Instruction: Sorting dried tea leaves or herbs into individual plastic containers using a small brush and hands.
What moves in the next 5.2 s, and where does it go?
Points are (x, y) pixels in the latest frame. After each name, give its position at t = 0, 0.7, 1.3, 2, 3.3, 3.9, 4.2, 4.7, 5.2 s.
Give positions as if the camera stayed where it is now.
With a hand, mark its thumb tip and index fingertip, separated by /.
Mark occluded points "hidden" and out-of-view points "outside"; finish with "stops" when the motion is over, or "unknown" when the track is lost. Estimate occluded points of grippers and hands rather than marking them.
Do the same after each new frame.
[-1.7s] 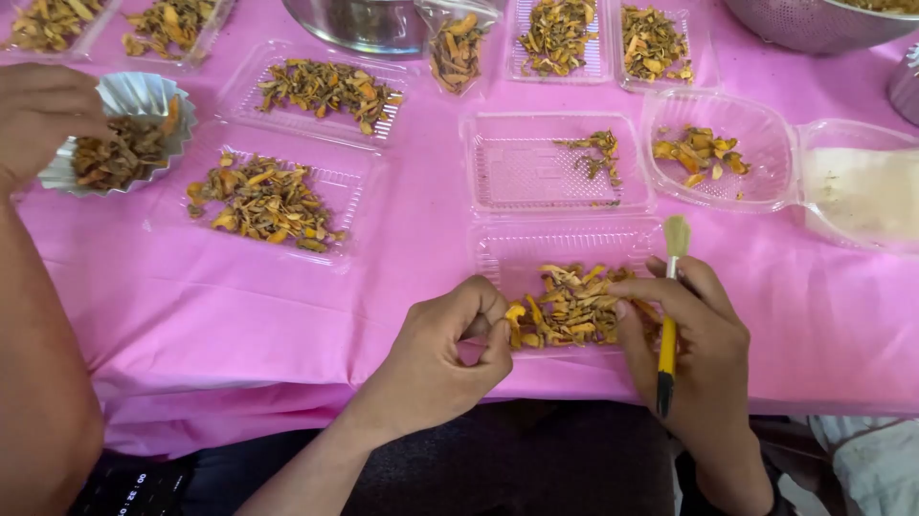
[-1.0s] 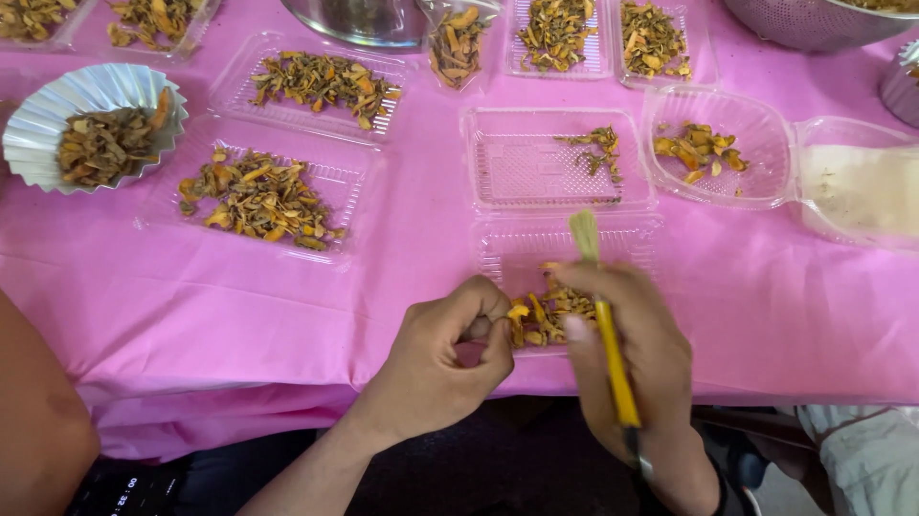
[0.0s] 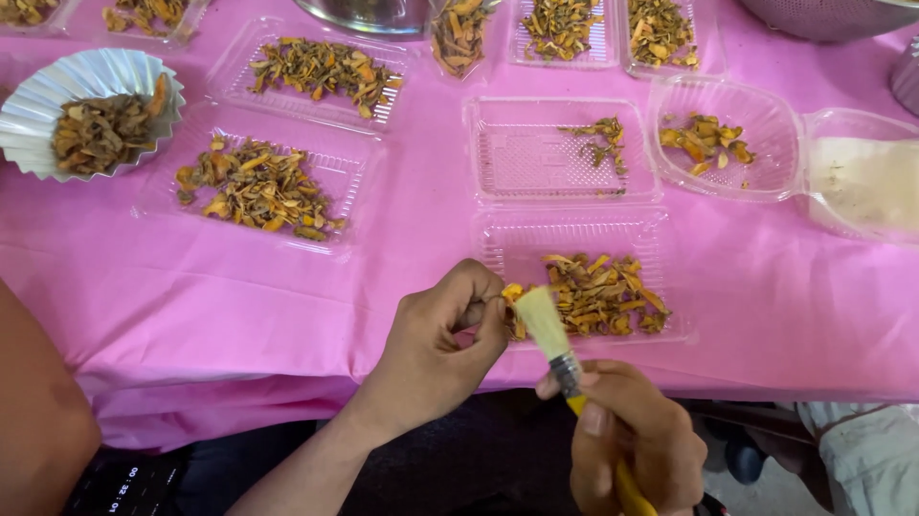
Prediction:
yellow-handled paintbrush: (580, 404) (619, 373) (599, 325) (647, 367) (585, 325) (834, 143) (689, 256) (650, 290) (666, 284)
dried orange herb piece: (511, 292) (514, 301) (535, 329) (497, 289) (520, 309) hidden hidden hidden hidden
left hand: (505, 310)/(492, 327) (506, 315)/(493, 333) (514, 334)/(522, 339) (493, 307)/(475, 326) (509, 326)/(503, 334) (490, 298)/(501, 274) (480, 285)/(496, 261) (482, 286)/(493, 264) (510, 307)/(519, 302)
right hand: (602, 402)/(587, 388) (593, 329)/(575, 324) (564, 320)/(548, 313) (619, 344)/(597, 328) (536, 310)/(531, 298) (810, 127)/(788, 126) (619, 233)/(636, 193) (611, 299)/(600, 283) (606, 291)/(612, 263)

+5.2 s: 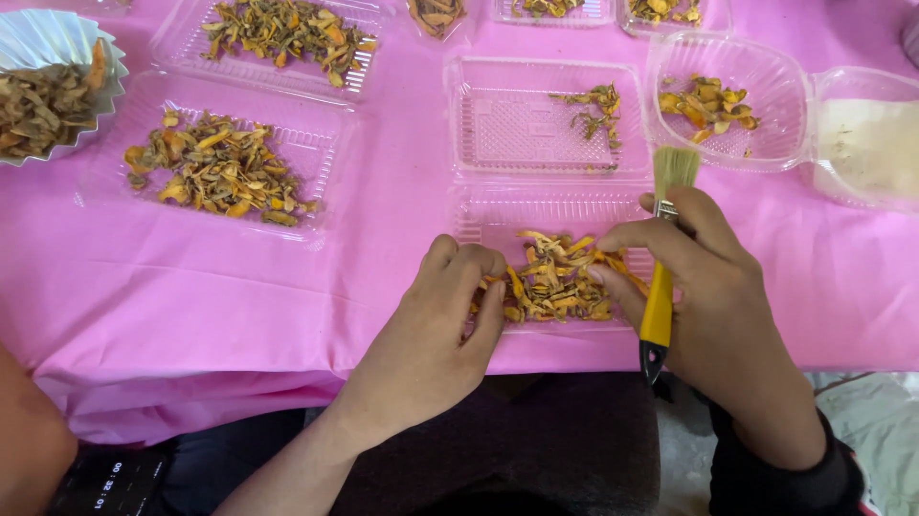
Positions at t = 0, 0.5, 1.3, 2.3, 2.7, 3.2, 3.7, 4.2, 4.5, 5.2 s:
yellow-handled paintbrush: (663, 265) (607, 277) (573, 293) (567, 402) (550, 386) (545, 394) (546, 386) (616, 295) (668, 275) (615, 303)
dried orange herb piece: hidden hidden (491, 273) (478, 270) (480, 270) (482, 271) (481, 268) (538, 250) (583, 233) (545, 281)
left hand: (496, 294)/(506, 288) (500, 298)/(509, 297) (489, 289)/(482, 307) (473, 289)/(463, 305) (477, 293)/(463, 303) (481, 295)/(468, 309) (477, 290)/(470, 301) (530, 276)/(511, 289) (574, 269)/(580, 252) (539, 276)/(541, 287)
right hand: (599, 273)/(606, 244) (555, 282)/(544, 253) (515, 275)/(501, 262) (556, 381)/(542, 353) (536, 394)/(519, 343) (534, 419)/(520, 366) (531, 399)/(520, 368) (546, 277)/(548, 253) (595, 247)/(591, 243) (562, 276)/(560, 275)

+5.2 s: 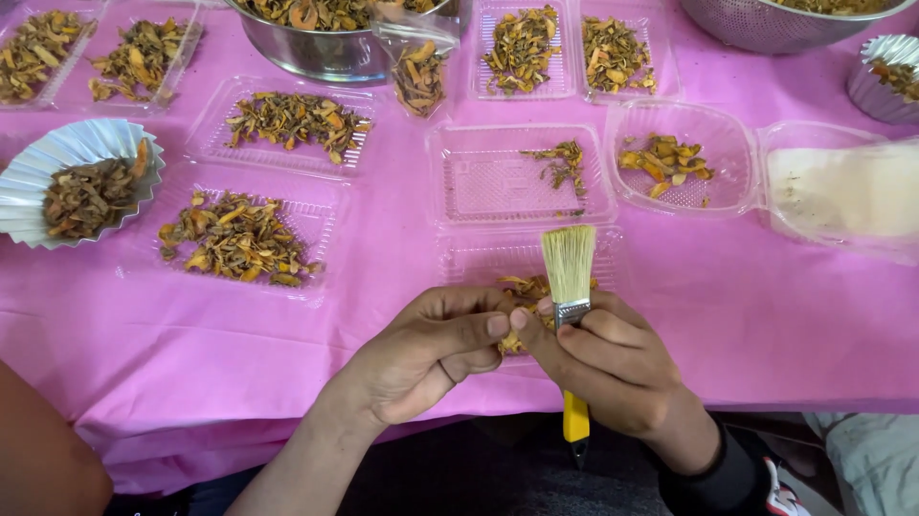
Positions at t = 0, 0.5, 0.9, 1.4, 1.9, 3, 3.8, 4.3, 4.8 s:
yellow-handled paintbrush: (573, 344) (605, 375) (622, 411) (590, 311) (714, 146) (608, 254) (639, 247) (655, 258) (663, 274)
dried orange herb piece: (513, 327) (508, 311) (504, 299) (522, 308) hidden hidden hidden hidden hidden
dried orange herb piece: hidden hidden hidden hidden hidden hidden (549, 233) (540, 224) (532, 215)
left hand: (507, 322)/(510, 332) (503, 298)/(513, 307) (500, 298)/(515, 305) (507, 315)/(529, 305) (460, 293)/(469, 295) (531, 218)/(529, 234) (542, 240)/(544, 245) (527, 228)/(518, 232) (525, 225)/(521, 233)
right hand: (528, 321)/(523, 321) (585, 364)/(576, 316) (609, 377)/(571, 366) (528, 310)/(535, 297) (685, 122)/(661, 114) (561, 288)/(552, 273) (561, 248)/(560, 247) (607, 231)/(590, 219) (628, 245)/(613, 225)

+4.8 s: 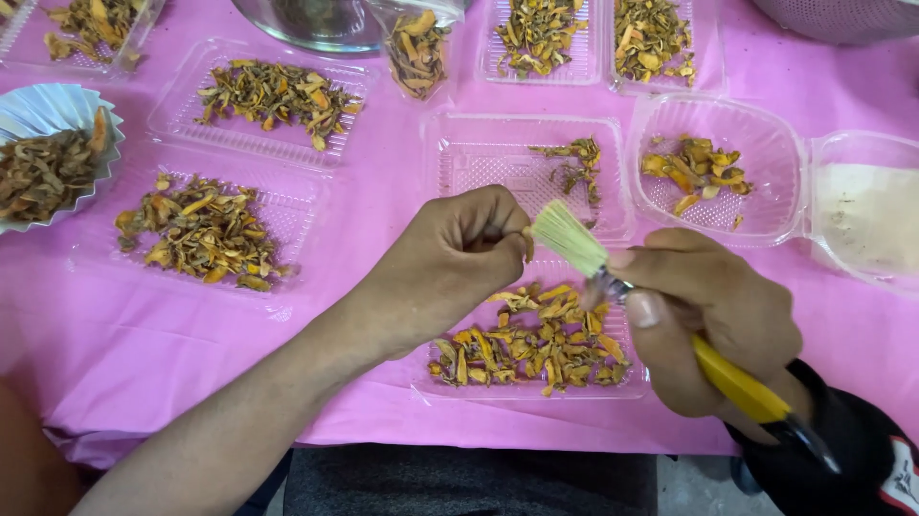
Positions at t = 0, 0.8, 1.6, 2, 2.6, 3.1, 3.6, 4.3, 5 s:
yellow-handled paintbrush: (678, 333) (601, 291) (634, 295) (644, 296) (679, 353) (622, 279) (808, 159) (668, 236) (606, 306)
dried orange herb piece: (528, 236) (543, 253) (543, 250) (541, 244) (531, 235) (544, 250) hidden hidden hidden
left hand: (520, 245)/(513, 259) (534, 255)/(531, 273) (537, 269)/(532, 283) (525, 251)/(518, 271) (515, 247)/(512, 267) (535, 254)/(523, 275) (538, 278)/(506, 295) (556, 309)/(541, 324) (475, 301)/(495, 305)
right hand: (639, 291)/(623, 263) (552, 254)/(553, 259) (557, 264)/(560, 250) (594, 254)/(575, 228) (622, 309)/(589, 292) (572, 262)/(557, 210) (746, 117)/(759, 142) (624, 198)/(599, 203) (558, 333)/(558, 319)

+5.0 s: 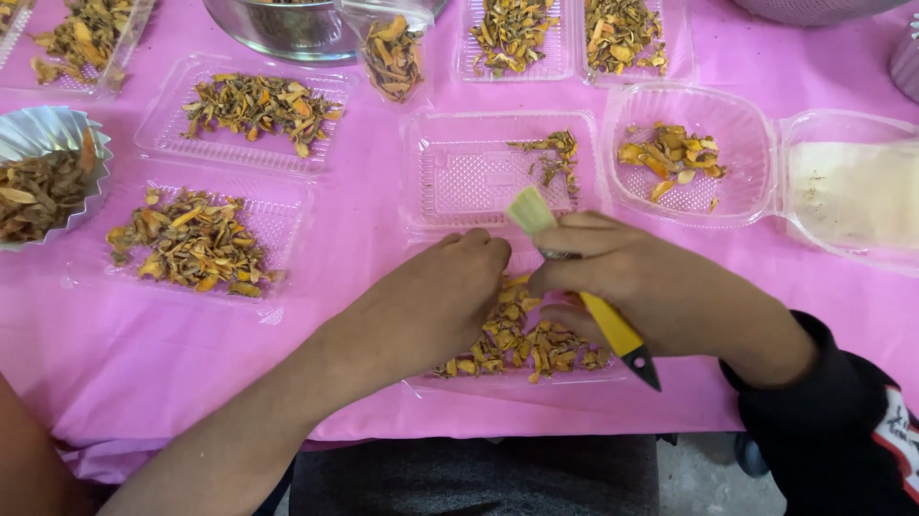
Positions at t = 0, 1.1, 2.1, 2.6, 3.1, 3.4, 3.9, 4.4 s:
yellow-handled paintbrush: (586, 291) (604, 295) (655, 293) (673, 321) (659, 319) (600, 274) (628, 282) (637, 281)
dried orange herb piece: hidden (526, 263) (512, 232) (513, 229) (515, 232) (515, 236) (535, 251) (531, 254)
left hand: (462, 295)/(482, 298) (524, 269)/(522, 285) (505, 235)/(498, 257) (505, 235)/(506, 253) (508, 236)/(511, 252) (504, 243)/(503, 260) (516, 250)/(510, 263) (508, 287)/(504, 282)
right hand: (541, 319)/(540, 306) (541, 271)/(526, 272) (612, 256)/(627, 220) (597, 281)/(588, 276) (575, 275)/(574, 291) (532, 262)/(535, 230) (547, 256)/(537, 248) (542, 261)/(534, 250)

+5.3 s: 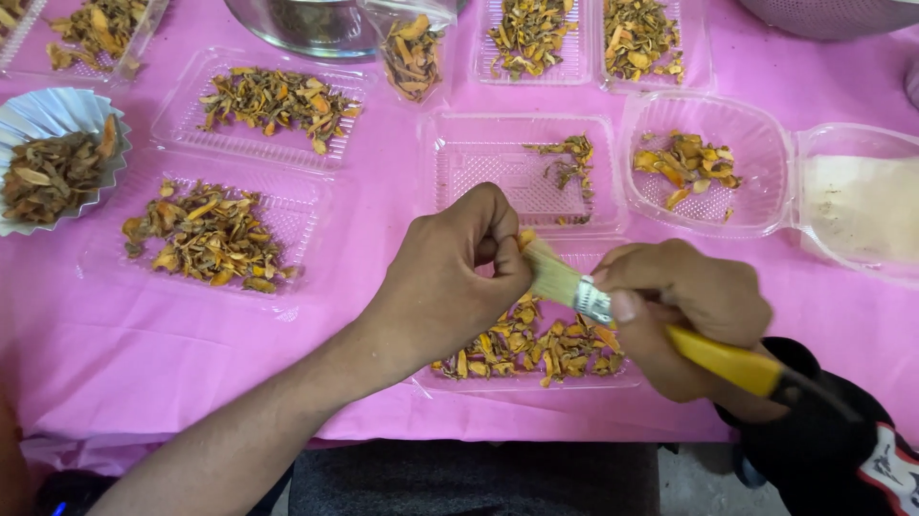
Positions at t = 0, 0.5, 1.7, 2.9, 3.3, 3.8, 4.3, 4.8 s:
yellow-handled paintbrush: (684, 341) (650, 261) (598, 283) (630, 300) (638, 300) (640, 295) (736, 303) (724, 314)
dried orange herb piece: hidden hidden hidden (547, 253) (552, 248) (556, 252) (543, 234) (541, 224)
left hand: (513, 268)/(498, 263) (509, 273)/(505, 267) (520, 269)/(522, 290) (548, 274)/(532, 292) (548, 261)/(576, 258) (552, 266)/(571, 265) (541, 241)/(558, 237) (535, 237)/(562, 224)
right hand: (630, 288)/(615, 277) (586, 246)/(574, 216) (598, 306)/(551, 295) (569, 300)/(564, 271) (573, 304)/(568, 273) (572, 309)/(569, 271) (710, 270)/(647, 221) (672, 287)/(643, 260)

